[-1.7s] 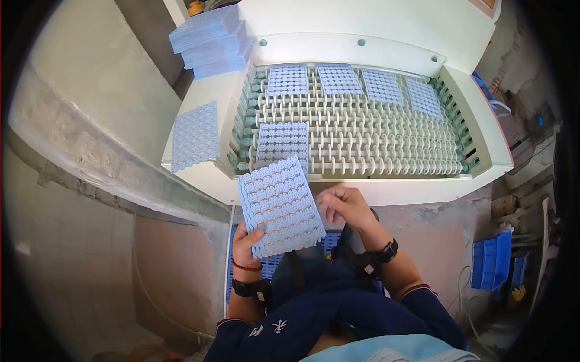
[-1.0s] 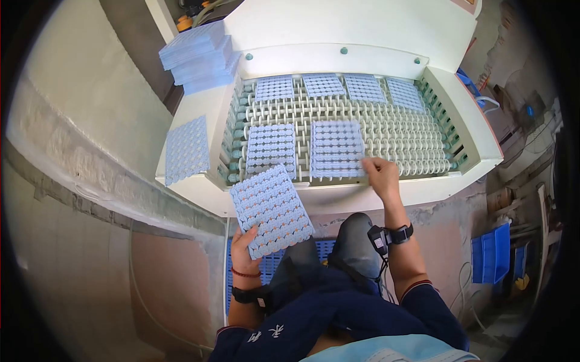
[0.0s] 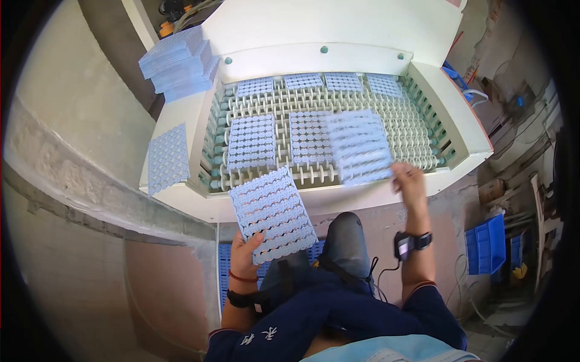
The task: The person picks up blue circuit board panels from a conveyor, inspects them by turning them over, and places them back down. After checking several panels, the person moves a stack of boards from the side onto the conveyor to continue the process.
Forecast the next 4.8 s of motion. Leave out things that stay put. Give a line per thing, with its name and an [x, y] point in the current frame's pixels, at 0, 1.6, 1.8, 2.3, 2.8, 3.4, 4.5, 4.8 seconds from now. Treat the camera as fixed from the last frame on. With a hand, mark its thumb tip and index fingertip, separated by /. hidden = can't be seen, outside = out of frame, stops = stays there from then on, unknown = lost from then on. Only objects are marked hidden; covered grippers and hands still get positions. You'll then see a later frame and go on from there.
bunch of blue circuit board panels: [272, 214] [278, 220] [280, 220] [283, 219] [252, 227] [258, 219] [264, 216] [272, 217]
blue circuit board panel: [360, 147] [378, 88] stops
blue circuit board panel: hidden hidden hidden hidden [303, 173] [247, 152] stops
left hand: [261, 234]/[262, 218] [267, 236]/[271, 222] [268, 236]/[273, 222] [269, 235]/[272, 221] [230, 254]/[242, 229] [241, 242]/[246, 225] [250, 232]/[253, 218] [257, 231]/[261, 219]
right hand: [393, 167]/[389, 169] [315, 230]/[315, 234] [317, 230]/[316, 234] [322, 231]/[321, 235] [337, 189]/[334, 193] [298, 210]/[296, 216] [434, 145]/[431, 147] [429, 155]/[428, 156]

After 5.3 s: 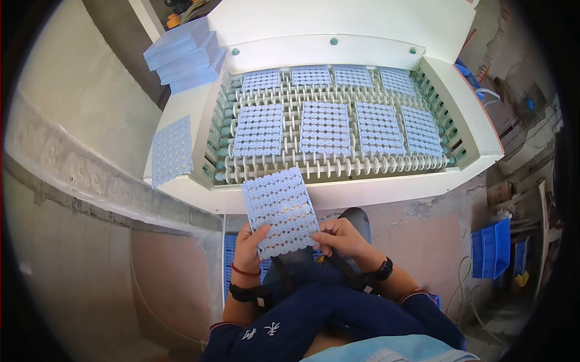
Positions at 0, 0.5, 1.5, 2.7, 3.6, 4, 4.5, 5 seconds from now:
bunch of blue circuit board panels: [281, 213] [303, 193] hidden hidden hidden hidden hidden hidden
blue circuit board panel: hidden hidden [261, 178] [273, 83] stops
blue circuit board panel: hidden hidden [327, 173] [325, 77] stops
blue circuit board panel: [171, 150] [171, 150] [171, 150] [198, 147] [383, 136] [378, 78] stops
left hand: [265, 227]/[270, 212] [269, 224]/[283, 219] [231, 205]/[243, 203] [179, 195]/[189, 191] [301, 219]/[309, 219] [269, 216]/[276, 214] [158, 63]/[168, 64] [146, 45]/[149, 62]
right hand: [315, 238]/[316, 245] [329, 218]/[326, 224] [359, 196]/[355, 203] [362, 209]/[356, 215] [410, 152]/[406, 156] [447, 137]/[449, 133] [472, 126]/[475, 128] [476, 126]/[477, 131]

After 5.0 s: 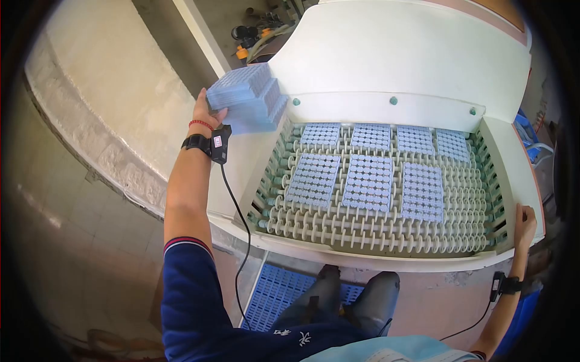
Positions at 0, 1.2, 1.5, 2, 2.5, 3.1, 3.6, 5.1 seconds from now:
thick stack of blue circuit boards: [238, 89] [234, 92] [235, 87] [234, 93] [232, 99] [224, 120] [213, 189] [219, 187]
left hand: [206, 88]/[211, 101] [228, 82]/[234, 91] [229, 86]/[233, 92] [220, 88]/[225, 98] [220, 98]/[223, 100] [204, 122]/[209, 117] [189, 185]/[201, 178] [280, 250]/[298, 229]
right hand: [522, 206]/[522, 211] [523, 206]/[523, 212] [523, 205]/[523, 212] [523, 206]/[523, 213] [522, 206]/[522, 213] [523, 206]/[523, 214] [506, 203]/[507, 205] [330, 228]/[328, 231]

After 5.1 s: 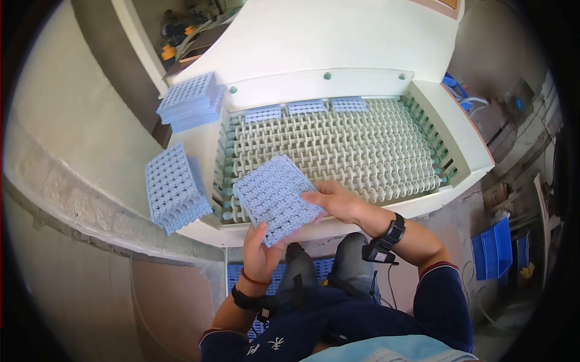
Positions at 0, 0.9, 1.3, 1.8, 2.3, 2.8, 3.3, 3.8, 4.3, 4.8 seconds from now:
bunch of blue circuit board panels: [277, 198] [295, 207] [298, 212] [303, 214] [279, 244] [271, 212] [267, 216] [278, 206] [288, 211] [252, 254]
blue circuit board panel: hidden [351, 174] [399, 139] [379, 108] stops
blue circuit board panel: hidden hidden hidden hidden [256, 145] [246, 133] stops
blue circuit board panel: hidden hidden hidden hidden hidden hidden [295, 138] [299, 122] stops
blue circuit board panel: hidden hidden hidden hidden hidden hidden hidden [337, 129] [343, 119] [343, 119]
left hand: [266, 227]/[274, 204] [288, 237]/[284, 216] [288, 243]/[283, 223] [293, 243]/[288, 225] [260, 265]/[265, 249] [255, 228]/[259, 216] [252, 229]/[259, 218] [267, 223]/[271, 210] [273, 230]/[277, 219] [219, 267]/[234, 257]
right hand: [304, 194]/[300, 199] [378, 175]/[377, 176] [417, 140]/[421, 140] [340, 216]/[341, 218] [279, 146]/[283, 152] [301, 207]/[305, 210] [320, 155]/[333, 160] [362, 138]/[363, 143] [327, 215]/[328, 216] [309, 188]/[308, 191]

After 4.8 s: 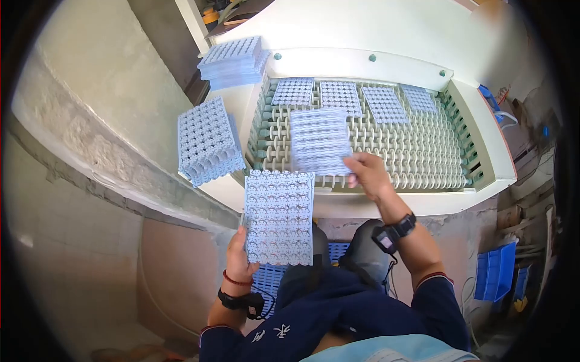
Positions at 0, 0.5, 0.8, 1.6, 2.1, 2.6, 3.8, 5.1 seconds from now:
bunch of blue circuit board panels: [279, 217] [296, 206] [333, 180] [346, 179] [326, 182] [330, 186] hidden hidden
blue circuit board panel: [321, 142] [303, 90] stops
blue circuit board panel: hidden [354, 146] [354, 88] stops
blue circuit board panel: hidden hidden hidden hidden [444, 140] [428, 99] stops
left hand: [242, 226]/[260, 218] [267, 214]/[278, 206] [312, 192]/[317, 182] [324, 189]/[330, 180] [294, 188]/[314, 186] [299, 195]/[314, 190] [192, 193]/[169, 185] [275, 219]/[279, 191]
right hand: [347, 159]/[345, 163] [376, 161]/[376, 166] [374, 190]/[376, 189] [382, 198]/[380, 199] [461, 155]/[463, 154] [363, 206]/[361, 209] [318, 175]/[318, 176] [352, 186]/[347, 188]

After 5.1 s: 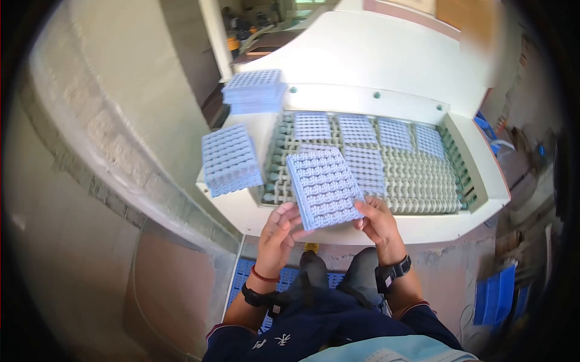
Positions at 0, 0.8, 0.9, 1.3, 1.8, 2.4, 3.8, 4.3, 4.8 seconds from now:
bunch of blue circuit board panels: [324, 188] [347, 220] [342, 222] [339, 220] [334, 220] [337, 226] [300, 224] [286, 236] [314, 227]
blue circuit board panel: hidden hidden hidden hidden [406, 169] [397, 150] stops
blue circuit board panel: hidden hidden hidden hidden hidden [381, 192] [417, 144] stops
blue circuit board panel: hidden hidden hidden hidden hidden hidden [361, 188] [309, 183] [311, 174]
left hand: [290, 224]/[293, 203] [330, 240]/[337, 226] [328, 242]/[333, 228] [323, 240]/[326, 229] [313, 232]/[324, 226] [328, 233]/[333, 224] [281, 235]/[291, 229] [254, 243]/[272, 235] [286, 235]/[300, 230]
right hand: [357, 202]/[351, 205] [365, 240]/[361, 241] [363, 242]/[360, 242] [373, 238]/[372, 242] [425, 190]/[424, 193] [396, 219]/[392, 223] [384, 211]/[381, 216] [334, 198]/[332, 202] [384, 205]/[386, 206]

